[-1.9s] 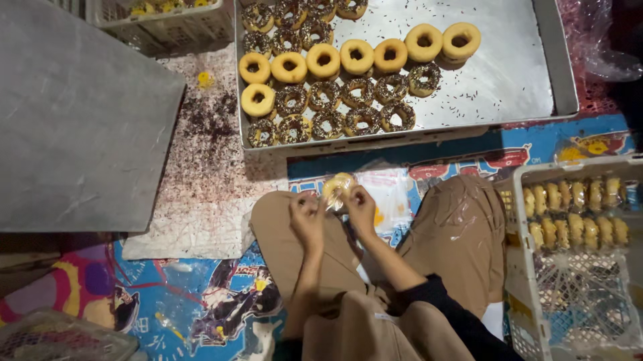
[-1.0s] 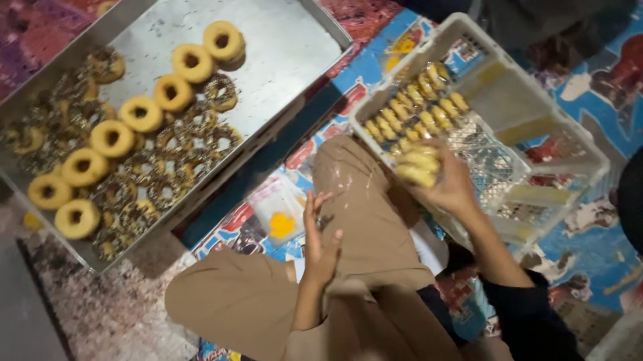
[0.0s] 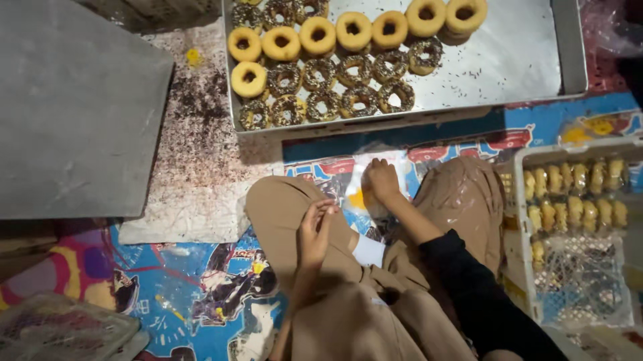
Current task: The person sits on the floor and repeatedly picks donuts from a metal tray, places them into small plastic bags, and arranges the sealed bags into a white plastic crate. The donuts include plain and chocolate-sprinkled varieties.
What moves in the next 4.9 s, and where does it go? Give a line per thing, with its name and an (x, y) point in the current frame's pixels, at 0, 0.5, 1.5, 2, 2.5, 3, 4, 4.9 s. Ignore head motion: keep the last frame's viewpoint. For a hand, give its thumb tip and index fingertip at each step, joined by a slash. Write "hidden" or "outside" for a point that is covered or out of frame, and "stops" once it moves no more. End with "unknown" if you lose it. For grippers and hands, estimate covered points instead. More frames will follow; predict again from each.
chocolate sprinkled donut: (425, 55) (425, 55) (425, 93) (355, 153) (408, 232) (357, 209) (326, 161) (322, 161)
clear bag with yellow logo: (370, 191) (391, 159) (323, 139) (344, 149) (416, 245) (361, 218) (327, 160) (322, 161)
clear bag with yellow logo: hidden hidden hidden hidden hidden hidden (365, 187) (401, 185)
left hand: (331, 215)/(333, 206) (401, 193)/(408, 178) (303, 139)/(317, 132) (351, 148)/(355, 124) (374, 195)/(372, 190) (344, 217)/(342, 211) (320, 165)/(313, 158) (400, 180)/(404, 173)
right hand: (369, 171)/(370, 169) (405, 200)/(400, 178) (426, 106)/(431, 88) (384, 180)/(385, 158) (417, 197)/(406, 176) (389, 186)/(390, 176) (368, 183)/(372, 173) (406, 198)/(396, 178)

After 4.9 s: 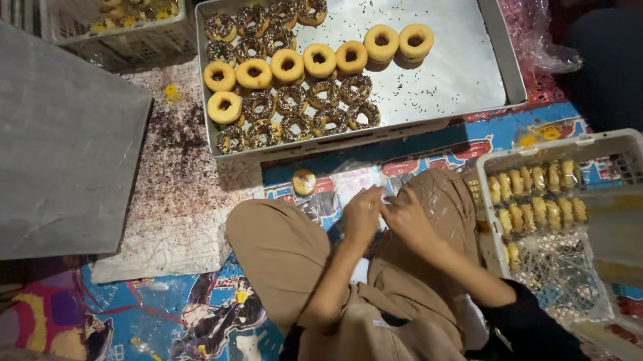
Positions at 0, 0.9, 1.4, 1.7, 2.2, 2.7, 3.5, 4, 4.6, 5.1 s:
chocolate sprinkled donut: (363, 116) (357, 102) (317, 180) (319, 184) (362, 215) (302, 231) (300, 190) (307, 177) stops
chocolate sprinkled donut: (356, 89) (356, 89) (356, 89) (356, 89) (356, 89) (356, 89) (356, 89) (356, 89) (358, 82) (335, 185)
clear bag with yellow logo: (380, 201) (278, 171) (311, 175) (317, 181) (360, 209) (304, 229) (300, 191) (307, 177) stops
clear bag with yellow logo: hidden hidden hidden hidden hidden hidden (360, 211) (359, 213) (267, 182) (291, 175)
left hand: (378, 195)/(381, 189) (264, 165)/(273, 153) (289, 173)/(294, 147) (302, 184)/(286, 166) (361, 232)/(355, 224) (278, 212)/(286, 210) (289, 195)/(272, 193) (358, 192)/(345, 184) (242, 175)/(251, 169) (261, 171)/(274, 150)
right hand: (386, 212)/(374, 194) (351, 115)/(378, 99) (333, 204)/(342, 173) (329, 187)/(329, 178) (375, 217)/(366, 207) (395, 188)/(390, 162) (359, 199)/(360, 190) (366, 211)/(360, 204) (349, 105)/(378, 77) (344, 202)/(355, 172)

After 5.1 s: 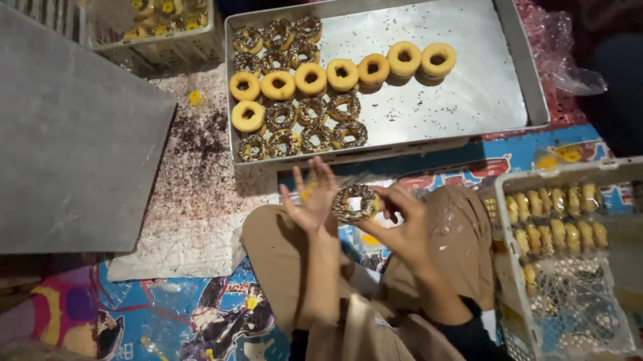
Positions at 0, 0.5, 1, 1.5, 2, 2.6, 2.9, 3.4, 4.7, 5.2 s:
chocolate sprinkled donut: (355, 204) (329, 197) (382, 253) (367, 273) (300, 204) (325, 193) (365, 193) (564, 263) (569, 275) (569, 275)
clear bag with yellow logo: (309, 191) (316, 192) (384, 250) (367, 270) (300, 204) (325, 193) (364, 193) (563, 263) (569, 274) (569, 274)
clear bag with yellow logo: hidden hidden hidden hidden hidden hidden hidden hidden (371, 226) (388, 214)
left hand: (281, 186)/(295, 165) (309, 184)/(297, 160) (359, 222)/(353, 212) (335, 244)/(336, 234) (286, 208)/(278, 203) (324, 188)/(293, 182) (349, 192)/(346, 185) (426, 219)/(431, 210) (305, 231)/(310, 224) (403, 231)/(406, 223)
right hand: (361, 220)/(373, 192) (341, 215)/(348, 186) (394, 210)/(380, 194) (399, 201)/(395, 183) (320, 204)/(317, 208) (326, 192)/(339, 195) (356, 203)/(363, 187) (542, 269)/(584, 258) (369, 219)/(367, 210) (403, 236)/(393, 223)

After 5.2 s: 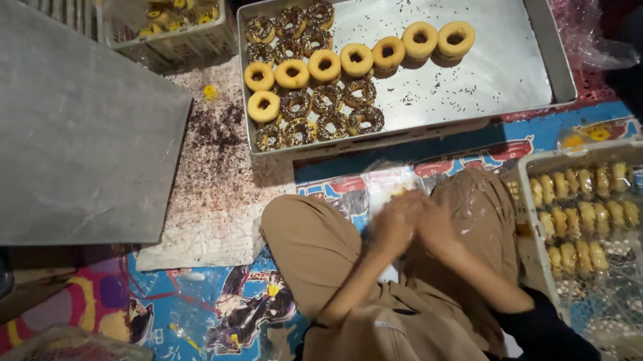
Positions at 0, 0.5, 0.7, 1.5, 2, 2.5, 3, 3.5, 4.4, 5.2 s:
chocolate sprinkled donut: (359, 93) (356, 88) (349, 82) (320, 170) (393, 217) (342, 219) (321, 220) (337, 178) stops
chocolate sprinkled donut: (366, 120) (366, 120) (366, 120) (366, 120) (366, 120) (366, 120) (366, 120) (366, 120) (363, 118) (335, 180)
clear bag with yellow logo: (400, 194) (281, 182) (285, 183) (310, 173) (392, 216) (343, 217) (321, 220) (337, 178) stops
clear bag with yellow logo: hidden hidden hidden hidden hidden hidden hidden (383, 214) (296, 182) (323, 176)
left hand: (416, 211)/(419, 202) (262, 179)/(269, 176) (262, 177)/(269, 170) (325, 172)/(308, 148) (375, 207)/(370, 201) (329, 194)/(332, 189) (304, 223)/(302, 227) (366, 181)/(349, 166) (277, 184)/(287, 172) (327, 182)/(333, 143)
right hand: (416, 216)/(405, 203) (341, 106)/(376, 92) (342, 95)/(364, 70) (348, 187)/(349, 163) (412, 189)/(401, 179) (422, 170)/(412, 147) (338, 222)/(336, 227) (382, 209)/(383, 209) (374, 131)/(363, 105) (357, 200)/(357, 176)

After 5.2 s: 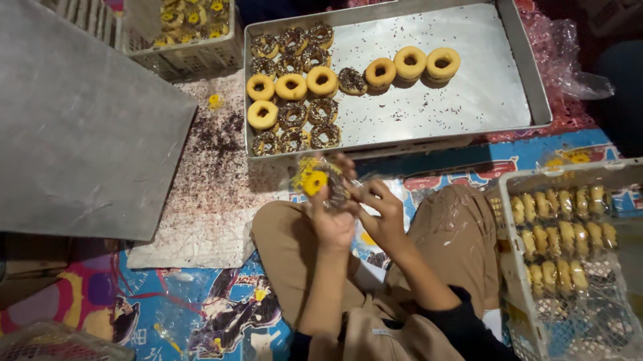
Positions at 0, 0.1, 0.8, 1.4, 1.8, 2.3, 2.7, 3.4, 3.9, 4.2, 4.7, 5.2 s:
chocolate sprinkled donut: (328, 185) (312, 175) (392, 207) (331, 216) (311, 212) (334, 191) (337, 202) stops
chocolate sprinkled donut: (323, 111) (323, 111) (323, 111) (323, 111) (323, 111) (323, 111) (323, 111) (322, 109) (333, 192) (309, 180) (400, 242) (354, 238)
clear bag with yellow logo: (316, 180) (309, 175) (390, 204) (334, 214) (310, 212) (333, 192) (337, 202) stops
clear bag with yellow logo: hidden hidden hidden hidden hidden (374, 225) (371, 234) (260, 193) (301, 183) (303, 176) (401, 244) (353, 237)
left hand: (320, 185)/(327, 150) (318, 183)/(322, 148) (379, 202)/(369, 194) (317, 189)/(325, 185) (300, 218)/(294, 221) (329, 179)/(324, 181) (362, 207)/(353, 196) (236, 193)/(249, 186) (284, 180)/(294, 169) (310, 182)/(311, 150) (371, 212)/(363, 205) (340, 232)/(328, 212)
right hand: (348, 205)/(348, 182) (350, 201)/(348, 180) (409, 187)/(403, 169) (413, 200)/(412, 179) (333, 218)/(333, 224) (376, 218)/(377, 212) (382, 227)/(382, 225) (339, 122)/(335, 97) (346, 212)/(360, 193) (341, 208)/(336, 181) (399, 208)/(393, 197) (405, 190)/(408, 171)

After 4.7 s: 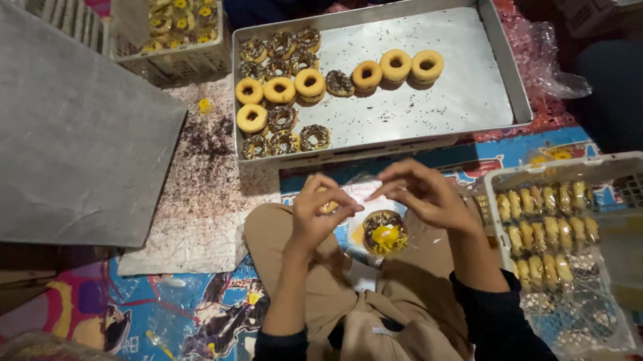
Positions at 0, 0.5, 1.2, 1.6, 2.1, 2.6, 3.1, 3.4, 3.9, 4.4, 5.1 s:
chocolate sprinkled donut: (328, 206) (328, 206) (328, 206) (362, 228) (431, 271) (585, 247) (590, 259) stops
chocolate sprinkled donut: (384, 232) (338, 228) (307, 232) (325, 196) (434, 280) (599, 245) (604, 258) stops
chocolate sprinkled donut: (313, 138) (313, 138) (313, 138) (313, 138) (313, 138) (313, 138) (313, 138) (313, 138) (313, 138) (321, 142) (315, 178)
clear bag with yellow logo: (385, 234) (338, 228) (307, 232) (325, 196) (432, 282) (598, 246) (604, 258) stops
clear bag with yellow logo: hidden hidden hidden hidden hidden hidden (371, 222) (361, 227) (346, 177) (268, 197) (289, 171)
left hand: (357, 207)/(349, 200) (326, 225)/(314, 207) (296, 232)/(277, 223) (329, 193)/(308, 186) (438, 305)/(423, 237) (442, 258)/(426, 210) (333, 226)/(323, 215) (332, 225)/(326, 216) (323, 216)/(311, 196) (247, 200)/(259, 190) (308, 173)/(302, 140)
right hand: (382, 200)/(376, 190) (390, 184)/(392, 166) (322, 242)/(321, 246) (323, 201)/(337, 202) (424, 292)/(444, 248) (565, 251)/(602, 247) (387, 225)/(386, 212) (368, 216)/(368, 217) (336, 227)/(334, 194) (332, 155)/(325, 131) (333, 195)/(333, 168)

